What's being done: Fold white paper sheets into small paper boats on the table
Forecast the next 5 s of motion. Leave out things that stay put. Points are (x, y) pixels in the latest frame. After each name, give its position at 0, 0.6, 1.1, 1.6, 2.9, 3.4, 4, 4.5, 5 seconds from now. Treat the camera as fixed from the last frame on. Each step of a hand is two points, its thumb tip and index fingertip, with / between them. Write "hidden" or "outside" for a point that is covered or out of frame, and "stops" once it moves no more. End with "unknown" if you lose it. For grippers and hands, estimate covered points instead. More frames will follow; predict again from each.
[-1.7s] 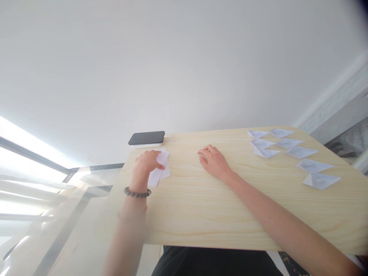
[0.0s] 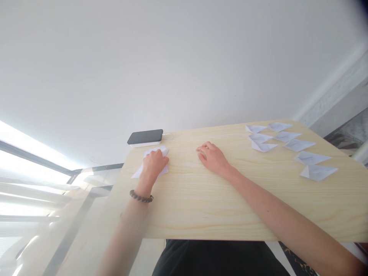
white paper sheet: (154, 161) (153, 158) (153, 161) (169, 148) (199, 154) stops
left hand: (164, 158)/(161, 157) (158, 158)/(163, 149) (159, 159)/(161, 160) (168, 148)/(174, 145) (191, 152)/(190, 149) (193, 154)/(194, 150) (190, 147)/(192, 149) (190, 150)/(190, 147) (192, 151)/(191, 146)
right hand: (201, 154)/(197, 151) (201, 154)/(197, 151) (201, 154)/(197, 151) (202, 152)/(198, 149) (207, 153)/(202, 150) (207, 151)/(203, 153) (212, 151)/(200, 148) (205, 148)/(203, 147) (205, 151)/(202, 147)

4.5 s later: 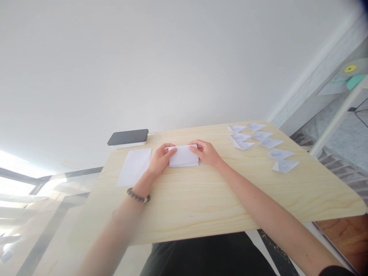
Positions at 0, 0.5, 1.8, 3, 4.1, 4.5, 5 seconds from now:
white paper sheet: (183, 156) (183, 156) (182, 157) (183, 157) (186, 163) (183, 160) (183, 163)
left hand: (176, 150)/(176, 148) (178, 151)/(177, 146) (177, 150)/(176, 148) (177, 150)/(176, 147) (181, 153)/(182, 153) stops
right hand: (191, 148)/(189, 147) (191, 151)/(188, 147) (191, 147)/(189, 149) (191, 147)/(190, 148) (186, 153)/(185, 154) (195, 149)/(195, 152) (185, 153)/(185, 155)

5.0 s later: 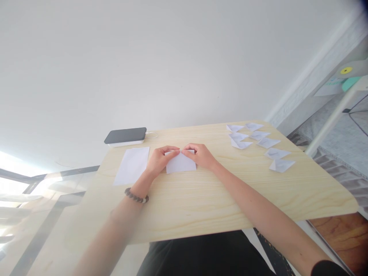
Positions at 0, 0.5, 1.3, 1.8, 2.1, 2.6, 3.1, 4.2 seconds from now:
white paper sheet: (181, 162) (180, 161) (182, 162) (181, 162) (181, 163) (187, 159) (189, 160) (183, 162)
right hand: (184, 152)/(183, 154) (190, 149)/(189, 151) (187, 151)/(188, 153) (188, 150)/(190, 151) (187, 151)/(186, 154) (193, 147)/(192, 150) (193, 147)/(192, 149) (189, 148)/(188, 150)

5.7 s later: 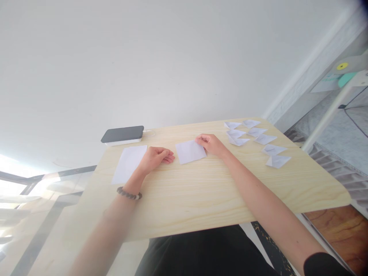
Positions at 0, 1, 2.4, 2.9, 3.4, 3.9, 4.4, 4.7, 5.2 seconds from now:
white paper sheet: (191, 151) (189, 157) (180, 157) (180, 157) (180, 157) (179, 162) (181, 163) (180, 162) (180, 167)
left hand: (171, 152)/(174, 155) (174, 152)/(175, 155) (174, 156)/(179, 148) (175, 156)/(180, 151) (179, 152)/(179, 146) (179, 152)/(178, 154) (181, 152)/(181, 155) (178, 152)/(179, 155) (183, 155)/(184, 158)
right hand: (196, 141)/(196, 145) (192, 144)/(192, 148) (189, 156)/(180, 154) (190, 156)/(181, 155) (192, 155)/(185, 157) (186, 154)/(185, 152) (185, 154)/(186, 157) (188, 154)/(193, 159) (187, 156)/(187, 160)

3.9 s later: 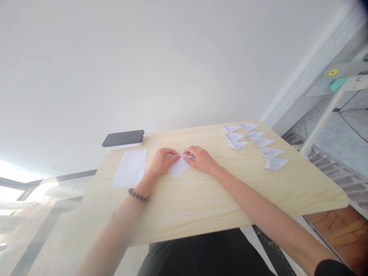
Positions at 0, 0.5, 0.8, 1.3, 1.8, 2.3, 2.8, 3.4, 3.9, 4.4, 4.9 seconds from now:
left hand: (179, 156)/(178, 157) (181, 156)/(181, 158) (179, 155)/(179, 158) (183, 159)/(184, 162) (183, 159)/(184, 163) (178, 156)/(180, 161) (180, 158)/(181, 162) (184, 158)/(185, 161) (180, 156)/(179, 160) (178, 155)/(181, 154) (179, 160)/(183, 158)
right hand: (187, 158)/(185, 155) (185, 157)/(186, 161) (188, 158)/(193, 163) (187, 159)/(187, 163) (188, 160)/(189, 165) (192, 158)/(189, 162) (189, 159)/(189, 164) (189, 159)/(189, 163) (195, 158)/(195, 163) (189, 157)/(192, 161) (190, 154)/(190, 157)

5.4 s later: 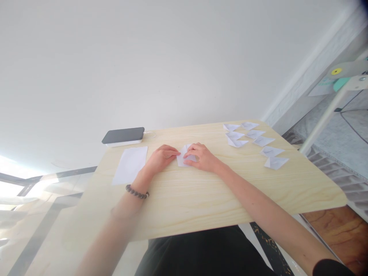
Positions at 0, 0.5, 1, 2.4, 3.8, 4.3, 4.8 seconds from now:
white paper sheet: (185, 156) (184, 149) (185, 149) stops
left hand: (177, 156)/(182, 155) (178, 158)/(183, 152) (182, 163)/(186, 159) (184, 163)/(190, 157) (182, 163)/(188, 159) stops
right hand: (186, 163)/(185, 159) (189, 155)/(189, 157) (192, 148)/(193, 151) (193, 149)/(194, 151) (193, 153)/(193, 148) (191, 155)/(193, 146) (199, 149)/(194, 144)

